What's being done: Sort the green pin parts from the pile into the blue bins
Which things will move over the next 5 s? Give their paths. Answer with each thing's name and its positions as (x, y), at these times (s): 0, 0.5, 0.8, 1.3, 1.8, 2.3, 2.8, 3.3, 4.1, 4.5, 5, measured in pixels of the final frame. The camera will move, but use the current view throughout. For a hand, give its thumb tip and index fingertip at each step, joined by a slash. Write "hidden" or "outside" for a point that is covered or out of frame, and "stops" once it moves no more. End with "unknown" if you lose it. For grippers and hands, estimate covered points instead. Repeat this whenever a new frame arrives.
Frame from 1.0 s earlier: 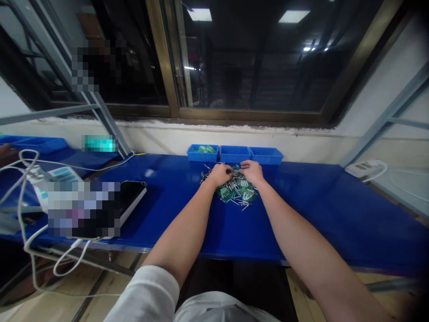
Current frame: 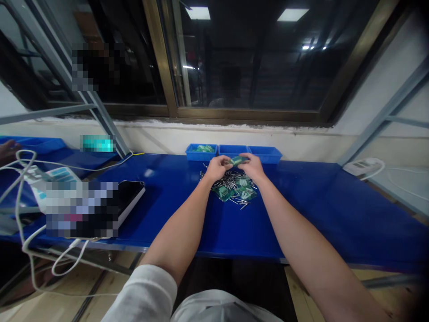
small green circuit board: (236, 161) (234, 163) (232, 159) (219, 160) hidden hidden hidden hidden hidden hidden hidden
left hand: (232, 166)/(232, 162) (231, 163)/(230, 162) (231, 162)/(229, 156) (216, 157)/(220, 158) unknown
right hand: (239, 164)/(238, 156) (237, 163)/(234, 159) (232, 165)/(234, 158) (233, 165)/(234, 161) (237, 166)/(235, 163) (234, 173)/(234, 173) (233, 166)/(232, 169) (237, 159)/(236, 167) (237, 162)/(236, 163) (242, 159)/(241, 162) (250, 159)/(255, 149)

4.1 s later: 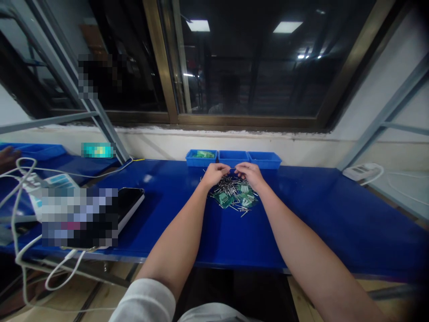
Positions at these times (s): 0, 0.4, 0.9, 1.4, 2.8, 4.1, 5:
left hand: (230, 168)/(230, 170) (219, 164)/(221, 163) (225, 171)/(225, 167) (226, 177)/(231, 175) (230, 168)/(229, 172) (228, 163)/(226, 171) (228, 178)/(231, 179)
right hand: (237, 168)/(236, 169) (242, 165)/(241, 168) (250, 164)/(255, 155) (233, 180)/(232, 180) (236, 167)/(235, 172) (250, 164)/(258, 153) (235, 179)/(233, 181)

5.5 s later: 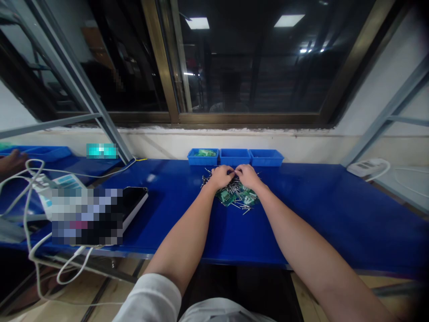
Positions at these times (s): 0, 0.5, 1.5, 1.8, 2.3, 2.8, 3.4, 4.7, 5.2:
left hand: (234, 174)/(235, 173) (236, 171)/(237, 170) (232, 162)/(231, 171) (227, 163)/(228, 167) (228, 171)/(229, 170) (231, 171)/(232, 171) (230, 168)/(232, 170) (231, 162)/(229, 171) (228, 167)/(229, 168)
right hand: (236, 172)/(235, 174) (234, 166)/(240, 162) (242, 162)/(241, 165) (253, 159)/(255, 153) (244, 173)/(244, 171) (238, 175)/(237, 176) (236, 168)/(237, 168) (246, 161)/(244, 164) (252, 163)/(254, 155)

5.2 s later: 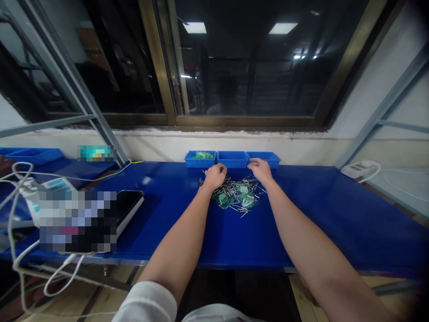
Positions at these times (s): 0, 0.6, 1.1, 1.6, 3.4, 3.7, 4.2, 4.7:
left hand: (225, 169)/(227, 170) (226, 173)/(227, 173) (235, 172)/(236, 173) (232, 167)/(230, 172) (228, 171)/(227, 170) (234, 172)/(235, 170) (230, 164)/(229, 171) (230, 164)/(229, 173)
right hand: (249, 165)/(251, 157) (246, 175)/(247, 176) (235, 169)/(236, 172) (234, 170)/(236, 168) unknown

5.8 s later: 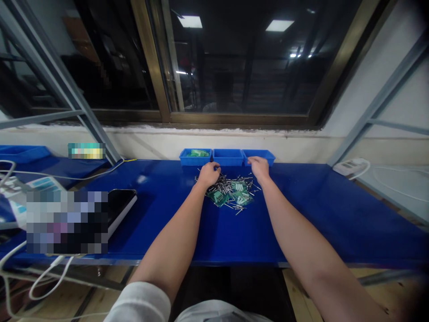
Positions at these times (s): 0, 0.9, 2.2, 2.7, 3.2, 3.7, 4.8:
thin metal pin: hidden hidden (227, 167) (228, 166) (245, 158) hidden hidden
left hand: (220, 169)/(221, 166) (221, 176)/(224, 175) (222, 168)/(224, 171) (225, 166)/(224, 173) (224, 166)/(223, 169) (230, 176)/(223, 168) (229, 174)/(227, 171)
right hand: (250, 157)/(247, 160) (227, 178)/(228, 180) (230, 168)/(232, 167) (232, 166)/(233, 166) (247, 159)/(246, 156) (246, 165)/(245, 161) (243, 171)/(241, 167)

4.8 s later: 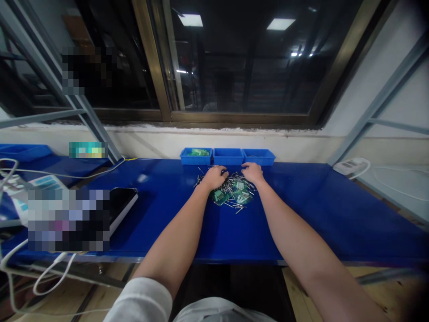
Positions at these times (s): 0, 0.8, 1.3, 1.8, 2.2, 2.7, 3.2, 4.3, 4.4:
left hand: (229, 173)/(227, 170) (229, 172)/(228, 167) (229, 168)/(228, 173) (229, 167)/(227, 174) (225, 162)/(224, 170) (227, 168)/(226, 169) (229, 174)/(226, 168) stops
right hand: (243, 171)/(241, 166) (240, 169)/(237, 170) (233, 168)/(232, 168) (234, 167)/(233, 167) (243, 161)/(240, 163) (246, 162)/(249, 151) (237, 171)/(238, 163) (231, 172)/(235, 173) (232, 169)/(235, 172)

